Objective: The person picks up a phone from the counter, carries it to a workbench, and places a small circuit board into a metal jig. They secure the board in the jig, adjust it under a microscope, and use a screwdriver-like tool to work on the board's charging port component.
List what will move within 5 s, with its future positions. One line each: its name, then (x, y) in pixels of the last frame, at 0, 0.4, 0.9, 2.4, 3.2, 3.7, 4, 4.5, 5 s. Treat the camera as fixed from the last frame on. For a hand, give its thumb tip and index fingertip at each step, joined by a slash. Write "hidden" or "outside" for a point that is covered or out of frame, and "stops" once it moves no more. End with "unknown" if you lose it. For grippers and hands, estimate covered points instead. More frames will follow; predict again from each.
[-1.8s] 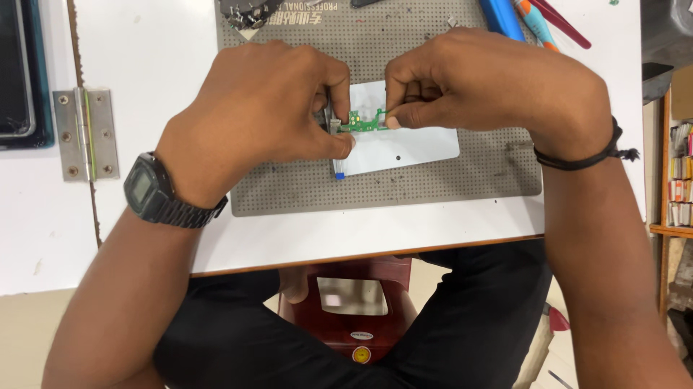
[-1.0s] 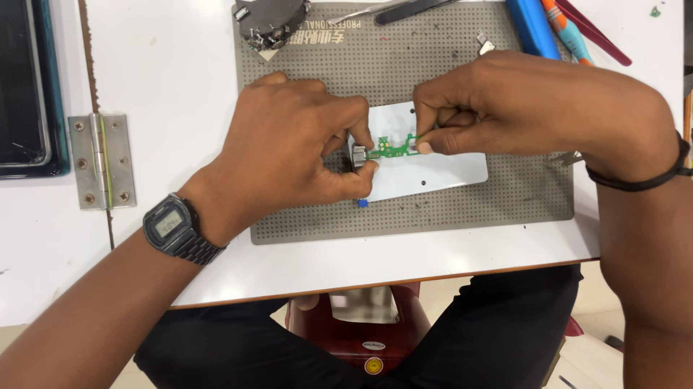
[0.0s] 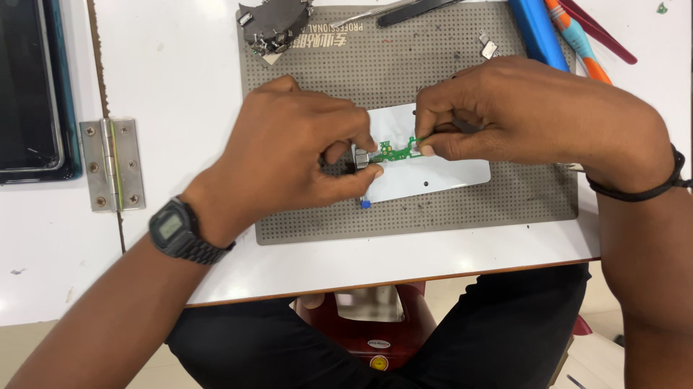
small green circuit board: (391, 152) (386, 154) (387, 160) (382, 164) (387, 163) (391, 165) (394, 163) (394, 162) (383, 153)
left hand: (376, 172)/(359, 154) (365, 188)/(358, 158) (363, 190)/(353, 161) (358, 196)/(350, 159) (367, 188)/(367, 144) (385, 182)/(379, 152) (385, 183)/(379, 153) (386, 185)/(382, 154) (369, 168)/(368, 143)
right hand: (428, 157)/(428, 142) (424, 155)/(421, 145) (428, 154)/(427, 148) (415, 156)/(415, 147) (409, 152)/(414, 142) (415, 154)/(417, 146) (418, 147)/(412, 139) (433, 156)/(420, 133) (429, 158)/(426, 139)

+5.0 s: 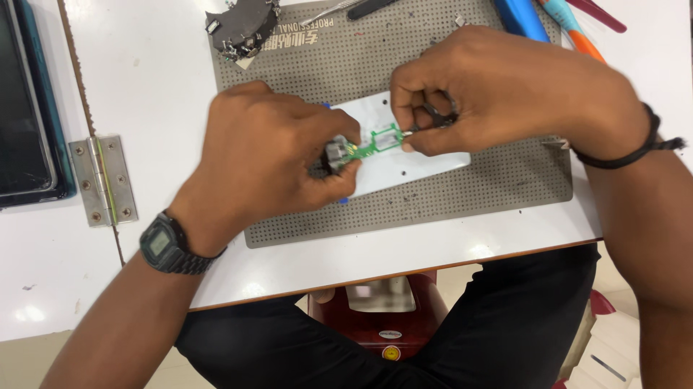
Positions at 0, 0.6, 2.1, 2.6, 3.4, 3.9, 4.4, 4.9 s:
small green circuit board: (368, 146) (331, 118) (330, 118) (329, 112) (329, 102) (323, 111) stops
metal jig with spring clamp: (396, 138) (359, 112) (360, 114) (361, 114) (364, 111) stops
left hand: (355, 163)/(352, 137) (326, 136)/(317, 107) (321, 135)/(308, 114) (320, 133)/(305, 113) (337, 120)/(310, 110) (333, 118)/(299, 128) (334, 114)/(300, 133) (330, 106)/(294, 130)
right hand: (417, 147)/(413, 127) (375, 116)/(377, 97) (372, 126)/(376, 101) (374, 127)/(381, 102) (374, 125)/(380, 101) (373, 126)/(379, 102) (369, 125)/(376, 100) (366, 122)/(377, 102)

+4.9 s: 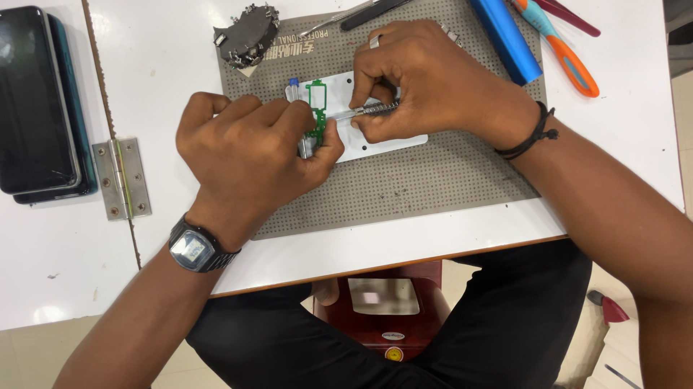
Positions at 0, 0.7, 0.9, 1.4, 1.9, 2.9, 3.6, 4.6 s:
left hand: (327, 112)/(293, 134) (334, 117)/(291, 130) (338, 115)/(291, 129) (343, 125)/(288, 130) (353, 148)/(287, 133) (355, 147)/(295, 128) (355, 160)/(288, 126) (339, 141)/(310, 85)
right hand: (362, 126)/(371, 108) (360, 129)/(371, 108) (359, 127)/(372, 107) (357, 127)/(369, 108) (344, 135)/(346, 110) (340, 125)/(345, 108) (336, 127)/(339, 112) (343, 122)/(343, 111)

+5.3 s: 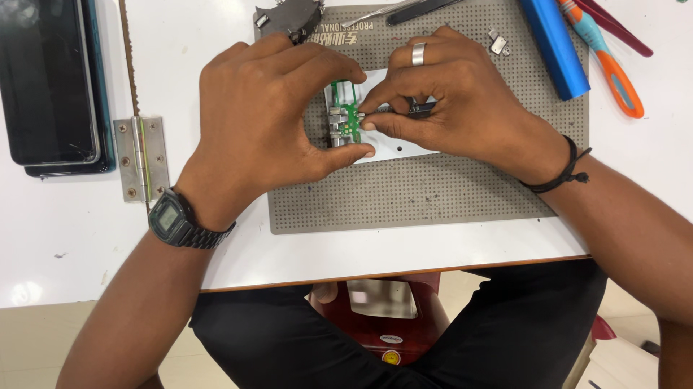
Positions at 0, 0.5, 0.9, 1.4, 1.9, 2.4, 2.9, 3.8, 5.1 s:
left hand: (371, 150)/(352, 81) (369, 150)/(350, 86) (371, 149)/(350, 89) (372, 152)/(352, 89) (369, 153)/(352, 91) (365, 162)/(352, 94) (361, 171)/(350, 94) (362, 168)/(352, 93) (366, 162)/(353, 89)

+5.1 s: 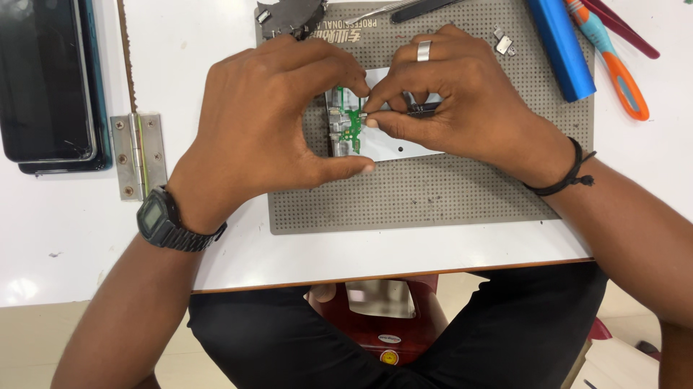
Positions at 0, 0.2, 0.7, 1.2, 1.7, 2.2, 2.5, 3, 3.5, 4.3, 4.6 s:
left hand: (368, 164)/(355, 90) (362, 154)/(352, 94) (363, 154)/(347, 98) (366, 141)/(351, 103) (359, 114)/(344, 112) (363, 152)/(355, 83) (359, 146)/(351, 87) (364, 152)/(351, 88) (361, 148)/(349, 88) (360, 147)/(350, 80) (363, 147)/(354, 92)
right hand: (371, 128)/(379, 114) (371, 126)/(377, 114) (369, 127)/(373, 113) (391, 118)/(375, 114) (397, 112)/(375, 113) (391, 119)/(372, 115) (378, 132)/(375, 113) (371, 128)/(374, 113) (368, 128)/(374, 113) (380, 124)/(372, 112) (384, 122)/(370, 115)

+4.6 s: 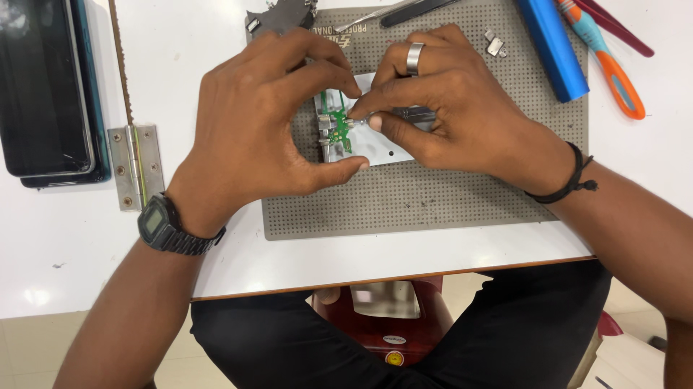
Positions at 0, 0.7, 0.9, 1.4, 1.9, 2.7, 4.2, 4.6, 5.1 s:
small green circuit board: (339, 122) (335, 114) (330, 111) (329, 111) (331, 115) (330, 119) (326, 131) stops
left hand: (357, 154)/(345, 100) (349, 120)/(342, 110) (349, 120)/(341, 113) (347, 123)/(338, 116) (347, 121)/(338, 118) (348, 125)/(336, 124) (360, 164)/(350, 94) (347, 151)/(331, 97) (343, 155)/(330, 107)
right hand: (377, 128)/(363, 121) (392, 122)/(361, 115) (381, 129)/(369, 112) (379, 129)/(385, 103) (455, 79)/(441, 66) (443, 123)/(444, 96) (394, 134)/(405, 119) stops

